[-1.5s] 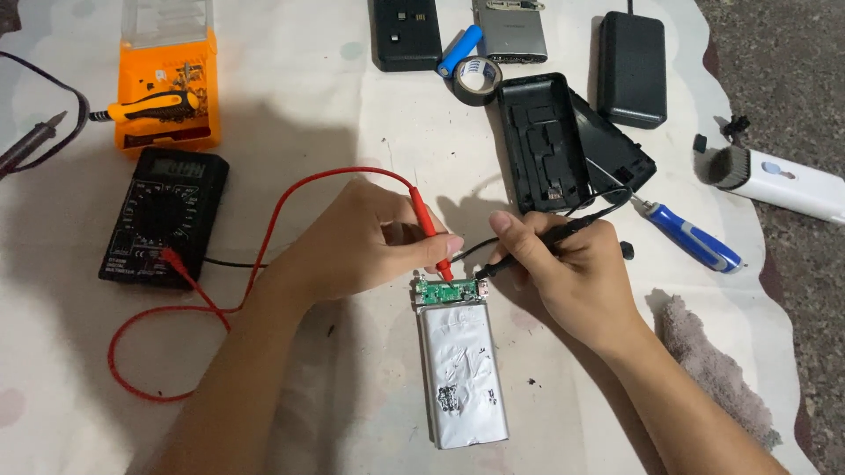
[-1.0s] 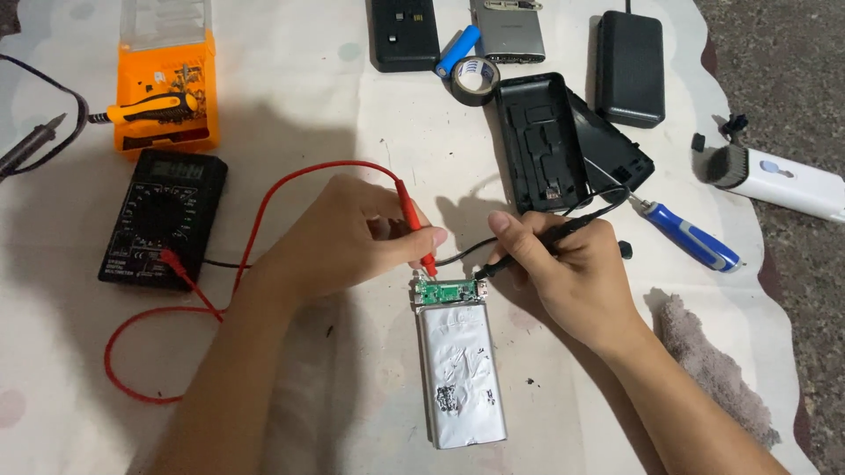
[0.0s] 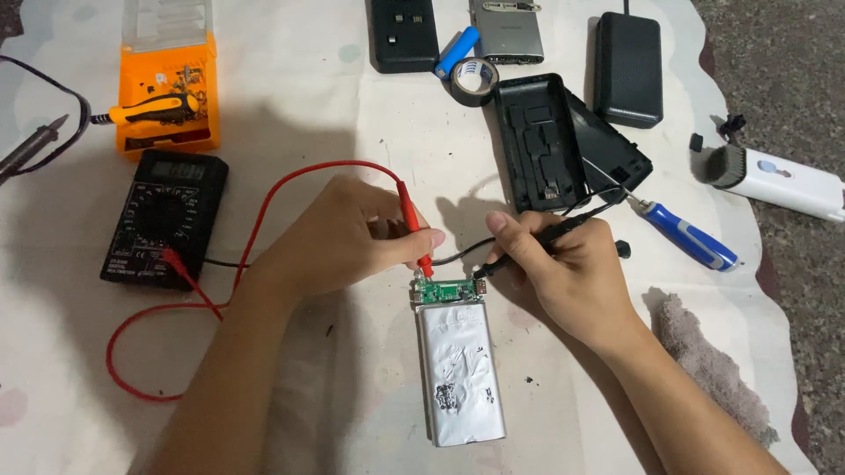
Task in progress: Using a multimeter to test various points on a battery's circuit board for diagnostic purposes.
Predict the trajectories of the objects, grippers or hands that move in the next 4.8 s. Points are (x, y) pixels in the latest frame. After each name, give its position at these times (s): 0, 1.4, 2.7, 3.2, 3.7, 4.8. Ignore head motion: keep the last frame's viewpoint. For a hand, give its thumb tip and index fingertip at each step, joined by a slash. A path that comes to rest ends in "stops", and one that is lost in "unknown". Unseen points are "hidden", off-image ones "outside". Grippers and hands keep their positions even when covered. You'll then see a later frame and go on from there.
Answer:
red multimeter probe: (412, 224) (413, 223) (412, 223) (417, 224) (418, 225) (429, 231)
black multimeter probe: (539, 240) (514, 262) (530, 245) stops
left hand: (433, 244)/(430, 251) (436, 252)/(414, 261) (441, 249)/(422, 252) (442, 251)/(422, 259) (444, 252)/(427, 262) (457, 252)/(445, 266)
right hand: (490, 219)/(493, 269) (454, 256)/(459, 286) (482, 223)/(481, 271) (477, 229)/(478, 274) (469, 231)/(475, 279) (482, 224)/(487, 270)

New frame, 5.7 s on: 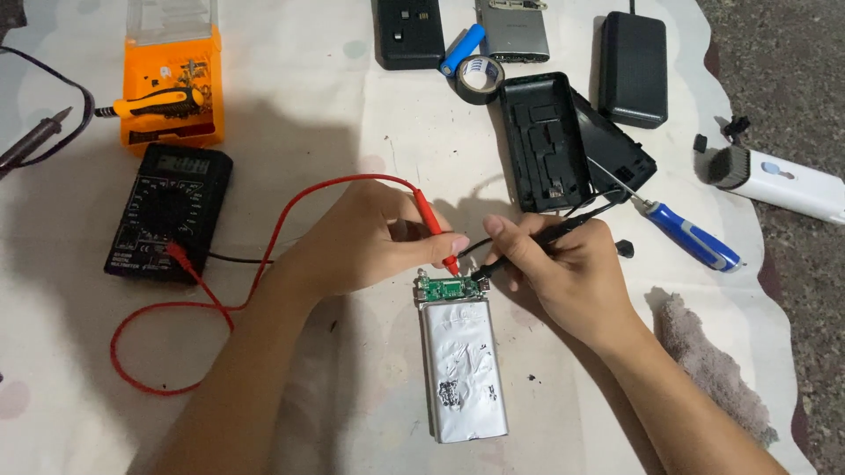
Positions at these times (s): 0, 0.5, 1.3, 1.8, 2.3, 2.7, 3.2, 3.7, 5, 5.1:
red multimeter probe: (433, 227) (432, 227) (432, 228) (432, 227) (431, 227) (431, 226) (429, 226) (388, 199) (387, 207) (388, 212)
left hand: (459, 243)/(455, 256) (460, 246)/(454, 257) (461, 247)/(459, 259) (458, 246)/(454, 259) (457, 243)/(453, 258) (453, 244)/(452, 252) (454, 246)/(447, 258) (407, 213)/(404, 233) (415, 228)/(390, 260) (416, 229)/(394, 261)
right hand: (479, 223)/(487, 274) (483, 223)/(494, 273) (496, 214)/(498, 265) (508, 209)/(506, 260) (506, 208)/(507, 258) (511, 208)/(508, 257) (507, 207)/(508, 254) (514, 202)/(509, 250) (490, 231)/(483, 248) (500, 225)/(494, 244)

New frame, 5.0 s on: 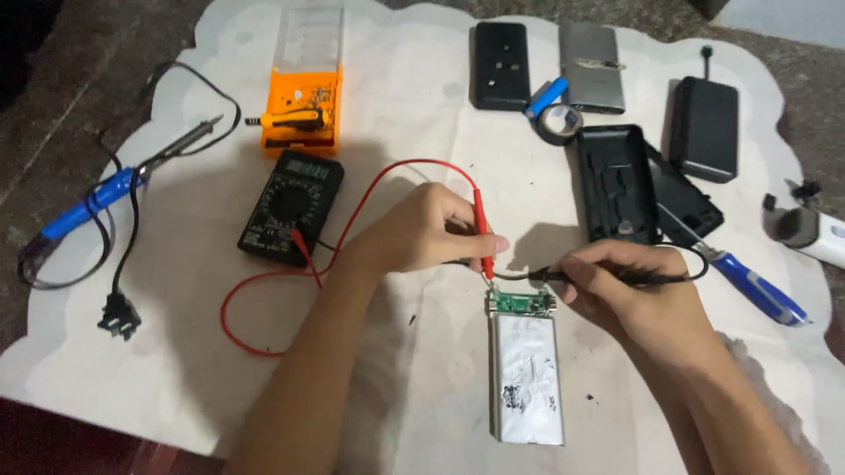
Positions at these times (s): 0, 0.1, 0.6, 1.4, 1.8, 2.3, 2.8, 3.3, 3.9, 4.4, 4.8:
red multimeter probe: (482, 227) (482, 231) (489, 234) (500, 295) (495, 289) (497, 288) (498, 291) (477, 275) (474, 270) (475, 276) (475, 279)
left hand: (504, 247)/(478, 272) (506, 248)/(480, 274) (507, 248)/(504, 259) (529, 299)/(518, 302) (522, 293)/(511, 296) (529, 291)/(512, 292) (537, 295)/(513, 302) (508, 278)/(488, 287) (500, 265)/(488, 298) (498, 274)/(494, 301) (499, 280)/(496, 298)
right hand: (565, 260)/(557, 275) (577, 255)/(569, 272) (566, 268)/(566, 307) (580, 265)/(586, 310) (583, 260)/(580, 298) (584, 252)/(572, 292) (570, 261)/(570, 300) (601, 232)/(584, 279) (601, 250)/(585, 287) (596, 261)/(585, 303) (593, 263)/(597, 314)

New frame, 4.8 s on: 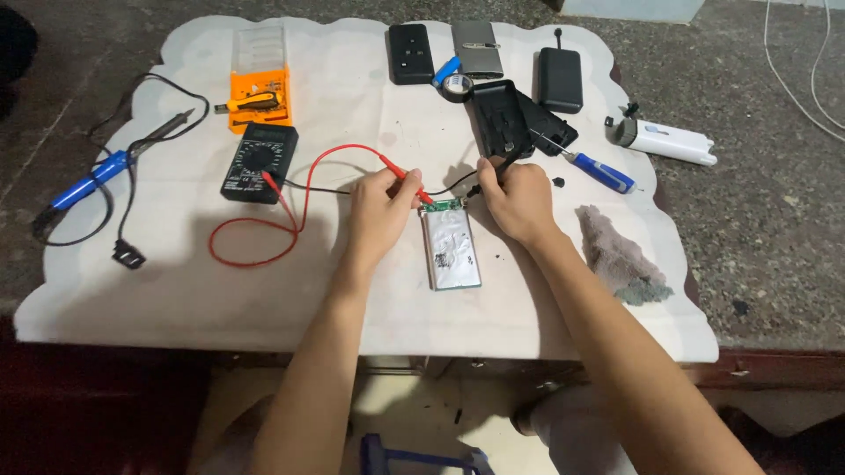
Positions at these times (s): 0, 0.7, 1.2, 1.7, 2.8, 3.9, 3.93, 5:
black multimeter probe: (494, 175) (488, 176) (482, 174) (488, 178) (491, 178) (486, 187) (486, 186) (489, 195)
left hand: (418, 173)/(420, 191) (414, 166)/(411, 192) (414, 164)/(414, 185) (414, 162)/(410, 186) (413, 162)/(410, 188) (421, 163)/(415, 193) (421, 163)/(416, 193) (408, 180)/(399, 209)
right hand: (485, 162)/(496, 202) (480, 161)/(501, 206) (477, 161)/(497, 204) (479, 163)/(498, 207) (480, 173)/(499, 210) (476, 181)/(487, 204) (475, 181)/(486, 204) (471, 189)/(484, 207)

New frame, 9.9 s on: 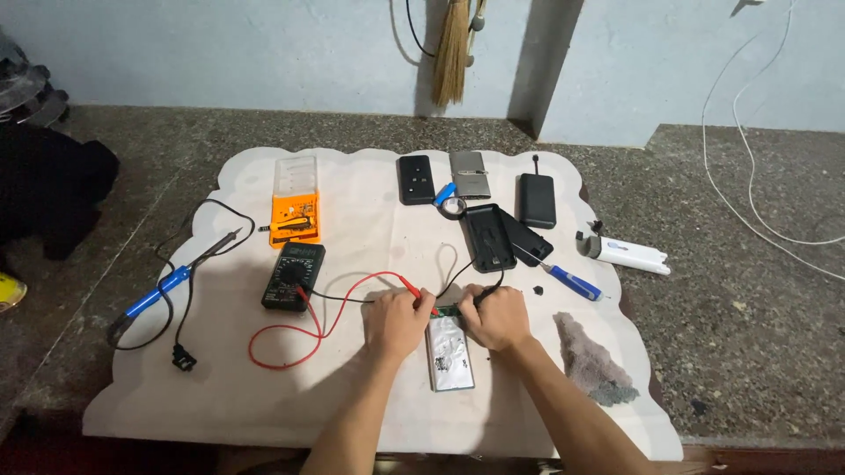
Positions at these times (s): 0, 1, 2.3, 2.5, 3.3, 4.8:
red multimeter probe: (417, 294) (415, 294) (430, 258) (429, 263) (431, 270) (435, 268)
black multimeter probe: (477, 300) (476, 281) (471, 262) (470, 265) (460, 271) (460, 271)
left hand: (423, 291)/(415, 315) (423, 289)/(414, 316) (442, 261)/(434, 276) (437, 269)/(423, 282) (442, 278)/(427, 292) (448, 284)/(427, 291)
right hand: (467, 299)/(475, 311) (468, 275)/(477, 298) (460, 254)/(459, 268) (462, 258)/(464, 272) (451, 265)/(453, 282) (448, 266)/(474, 293)

